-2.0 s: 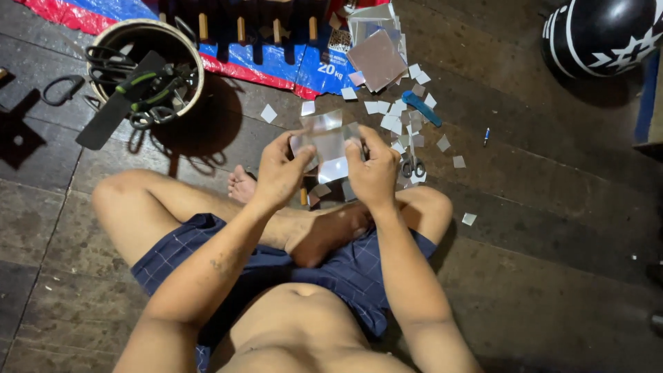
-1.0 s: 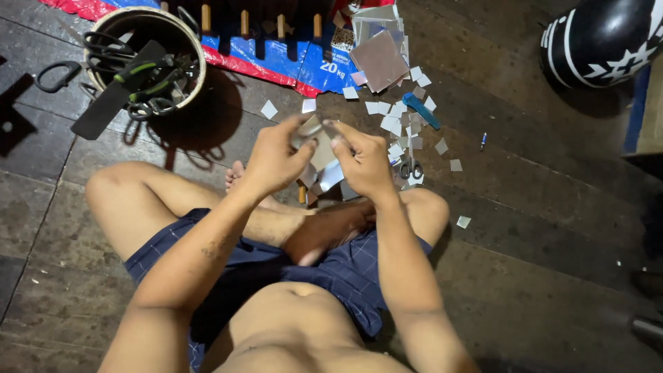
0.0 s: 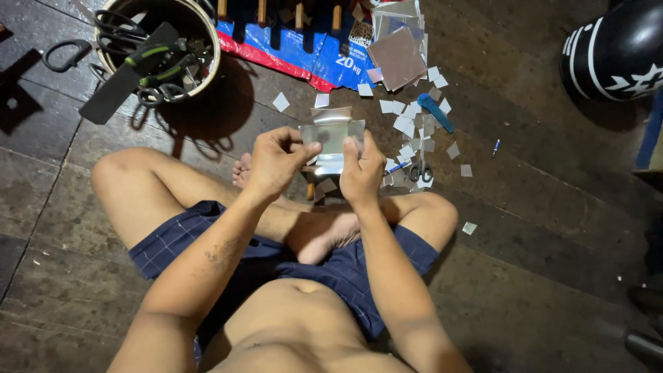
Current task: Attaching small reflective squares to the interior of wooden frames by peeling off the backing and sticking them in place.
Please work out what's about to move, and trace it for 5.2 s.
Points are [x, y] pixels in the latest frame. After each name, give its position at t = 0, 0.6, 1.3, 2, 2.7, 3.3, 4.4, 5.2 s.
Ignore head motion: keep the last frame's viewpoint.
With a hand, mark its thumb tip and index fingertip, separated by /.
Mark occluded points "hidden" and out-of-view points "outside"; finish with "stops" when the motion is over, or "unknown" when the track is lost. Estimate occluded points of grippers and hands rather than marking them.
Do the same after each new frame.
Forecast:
folded reflective silver sheet: [331, 140] [333, 152] [331, 157] [327, 156] [328, 159] [324, 158] [319, 160] [323, 157]
square wooden frame with handle: [316, 178] [316, 178] [316, 178] [316, 178] [316, 178] [316, 178] [322, 164] [323, 156]
left hand: [318, 146]/[309, 145] [323, 179]/[314, 156] [314, 174]/[314, 123] [318, 175]/[325, 132] [319, 174]/[331, 138] [322, 178]/[323, 138] [318, 179]/[321, 140] [310, 158]/[310, 127]
right hand: [349, 139]/[343, 140] [349, 172]/[353, 145] [358, 162]/[365, 138] [338, 158]/[341, 145] [336, 158]/[340, 145] [330, 169]/[338, 144] [331, 158]/[333, 149] [325, 163]/[339, 136]

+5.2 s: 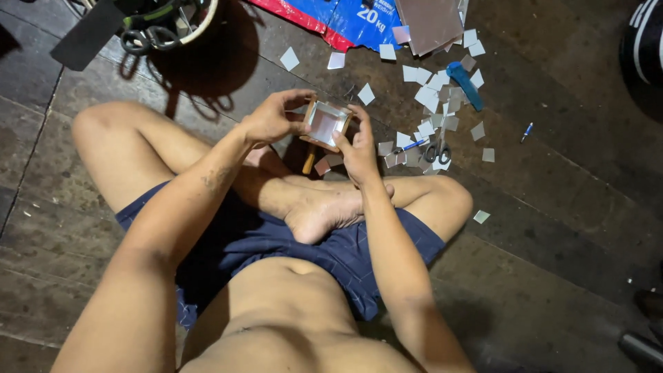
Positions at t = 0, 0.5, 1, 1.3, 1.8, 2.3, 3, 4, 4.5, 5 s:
folded reflective silver sheet: [326, 124] [322, 132] [322, 128] [324, 128] [328, 128] [329, 125] [368, 72] outside stops
square wooden frame with handle: [325, 126] [321, 135] [321, 130] [323, 131] [327, 131] [328, 127] [369, 71] outside stops
left hand: [310, 127]/[313, 89] [318, 119]/[317, 103] [313, 117]/[314, 95] [313, 116]/[315, 99] [321, 113]/[321, 107] [321, 111]/[318, 104] [359, 65]/[349, 43] [326, 58]/[321, 41] [329, 67]/[323, 49] [336, 73]/[328, 56]
right hand: [327, 134]/[346, 104] [324, 109]/[324, 105] [339, 124]/[343, 110] [340, 125]/[343, 115] [345, 121]/[346, 112] [345, 118]/[345, 108] [355, 113]/[403, 83] outside outside outside

